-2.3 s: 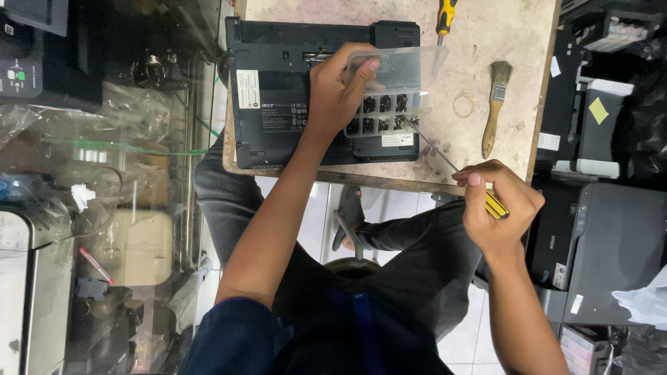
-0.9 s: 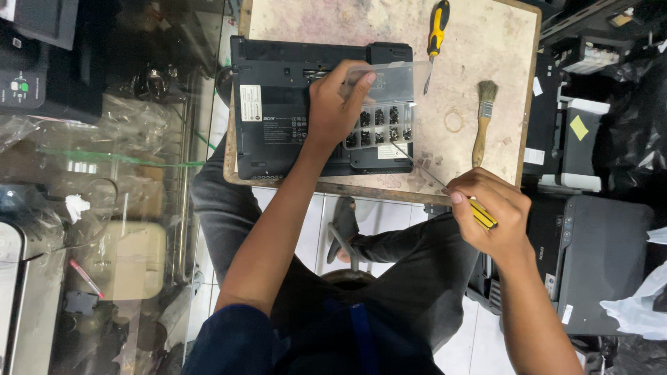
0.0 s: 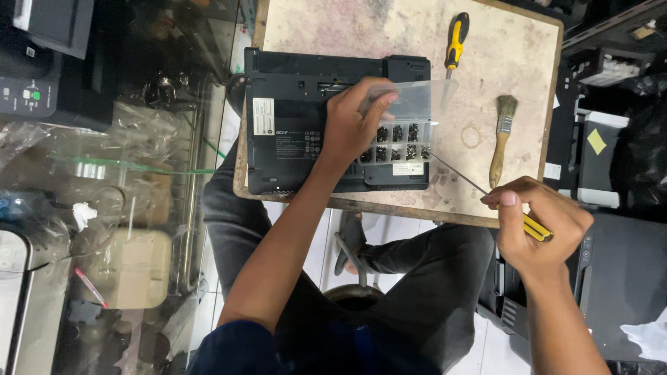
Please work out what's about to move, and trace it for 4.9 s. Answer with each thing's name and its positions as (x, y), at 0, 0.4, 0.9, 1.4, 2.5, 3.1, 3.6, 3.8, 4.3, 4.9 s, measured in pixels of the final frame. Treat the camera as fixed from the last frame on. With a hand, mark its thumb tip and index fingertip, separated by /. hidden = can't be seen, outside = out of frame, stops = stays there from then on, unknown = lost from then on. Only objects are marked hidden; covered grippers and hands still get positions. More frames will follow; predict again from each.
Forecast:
clear plastic screw organizer box: (400, 123) (402, 123) (406, 124) (406, 123) (408, 126) (408, 125) (406, 126) (408, 125) (424, 120) (461, 130)
long screwdriver with yellow striped handle: (490, 196) (492, 194) (520, 199) (505, 206) (507, 192) (499, 196) (489, 194) (491, 192) (556, 189) (629, 194)
left hand: (390, 95)/(393, 92) (391, 97)/(393, 96) (398, 94)/(398, 91) (397, 95)/(395, 91) (398, 99)/(399, 96) (399, 99)/(402, 99) (399, 100)/(402, 98) (399, 99)/(401, 98) (416, 88)/(416, 84) (479, 101)/(478, 95)
right hand: (508, 185)/(491, 207) (511, 184)/(492, 204) (563, 195)/(529, 212) (536, 199)/(502, 216) (539, 180)/(513, 203) (528, 186)/(506, 207) (511, 181)/(488, 203) (515, 180)/(494, 204) (615, 176)/(568, 200) outside/(637, 203)

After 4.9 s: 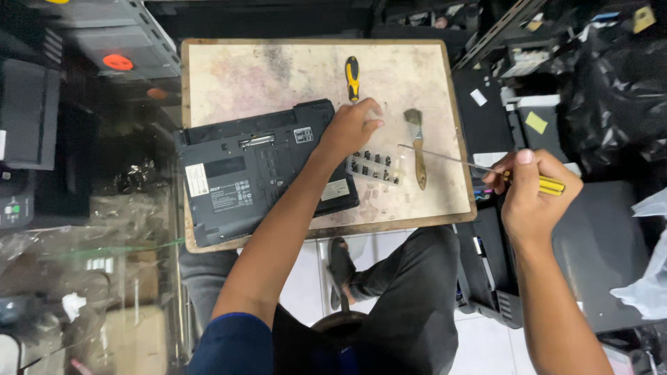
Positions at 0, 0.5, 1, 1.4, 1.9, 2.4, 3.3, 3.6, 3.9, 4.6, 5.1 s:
long screwdriver with yellow striped handle: (487, 169) (484, 165) (487, 169) (478, 170) (448, 190) (457, 205) (351, 282) (344, 282) (343, 278) (340, 259) (364, 234)
left hand: (381, 122)/(379, 116) (384, 132)/(382, 122) (398, 151)/(401, 141) (403, 153)/(404, 148) (385, 146)/(389, 142) (393, 162)/(396, 158) (281, 234)/(279, 234) (274, 241)/(278, 239) (272, 242)/(276, 239) (282, 227)/(284, 230) (297, 194)/(300, 201)
right hand: (524, 148)/(500, 175) (520, 145)/(500, 170) (524, 151)/(500, 180) (517, 151)/(495, 176) (478, 176)/(461, 195) (480, 195)/(465, 209) (356, 298)/(359, 293) (352, 297)/(354, 292) (352, 291)/(356, 287) (350, 268)/(351, 263) (377, 245)/(376, 239)

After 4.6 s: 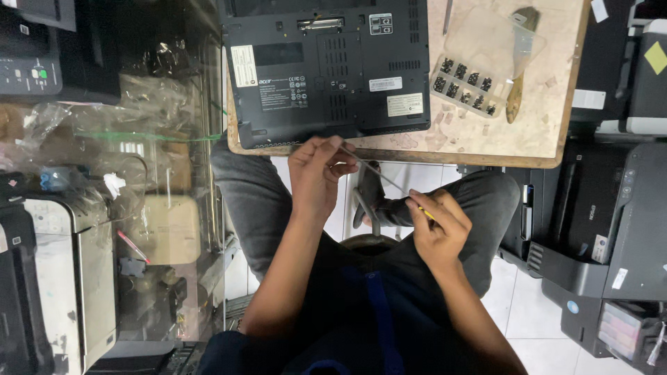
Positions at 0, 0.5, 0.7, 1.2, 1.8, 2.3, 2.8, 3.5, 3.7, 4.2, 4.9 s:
long screwdriver with yellow striped handle: (398, 189) (428, 164) (430, 159) (449, 158) (481, 146) (454, 138) (438, 135) (410, 133) (409, 133) (418, 110) (409, 105)
left hand: (337, 141)/(339, 145) (367, 103)/(366, 112) (370, 98)/(369, 104) (401, 111)/(397, 103) (356, 111)/(367, 80) (357, 111)/(362, 106) (354, 112)/(369, 99) (355, 113)/(371, 96) (351, 111)/(366, 95) (411, 119)/(382, 131) (403, 117)/(388, 125)
right hand: (408, 200)/(410, 195) (441, 179)/(441, 172) (442, 172)/(445, 170) (458, 170)/(464, 169) (500, 147)/(503, 147) (469, 138)/(472, 141) (453, 137)/(457, 141) (429, 136)/(436, 140) (423, 136)/(434, 136) (403, 121)/(412, 82) (402, 85)/(434, 91)

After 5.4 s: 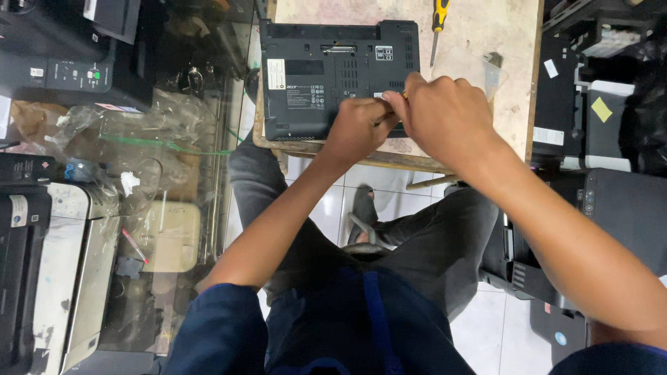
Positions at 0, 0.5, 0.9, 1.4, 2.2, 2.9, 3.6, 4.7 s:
long screwdriver with yellow striped handle: (403, 97) (402, 98) hidden hidden (416, 107) (429, 115) (442, 125) hidden
left hand: (398, 114)/(396, 121) (395, 112)/(396, 123) (390, 112)/(371, 125) (380, 115)/(372, 127) (403, 109)/(399, 130) (411, 114)/(414, 116) (410, 123)/(407, 145) (404, 119)/(415, 110)
right hand: (394, 99)/(425, 106) (410, 101)/(396, 92) (405, 105)/(401, 97) (393, 104)/(411, 98) (387, 83)/(391, 91) (480, 65)/(443, 79) (435, 109)/(437, 152) (462, 50)/(440, 99)

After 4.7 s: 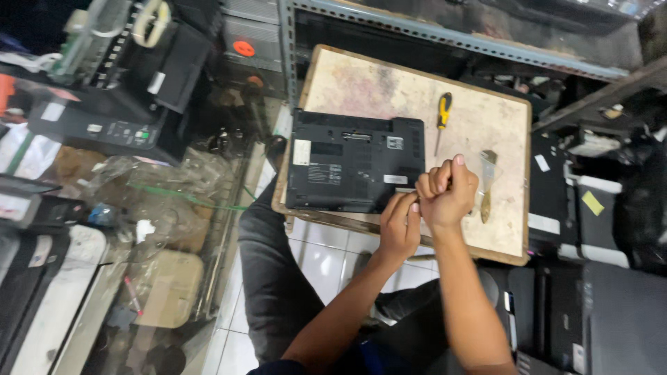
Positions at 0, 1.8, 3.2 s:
long screwdriver with yellow striped handle: hidden (449, 200) (532, 211)
left hand: (412, 202)/(421, 195) (422, 198)/(423, 200) (452, 203)/(471, 174)
right hand: (463, 155)/(444, 191) (438, 195)/(435, 195) (545, 211)/(543, 219)

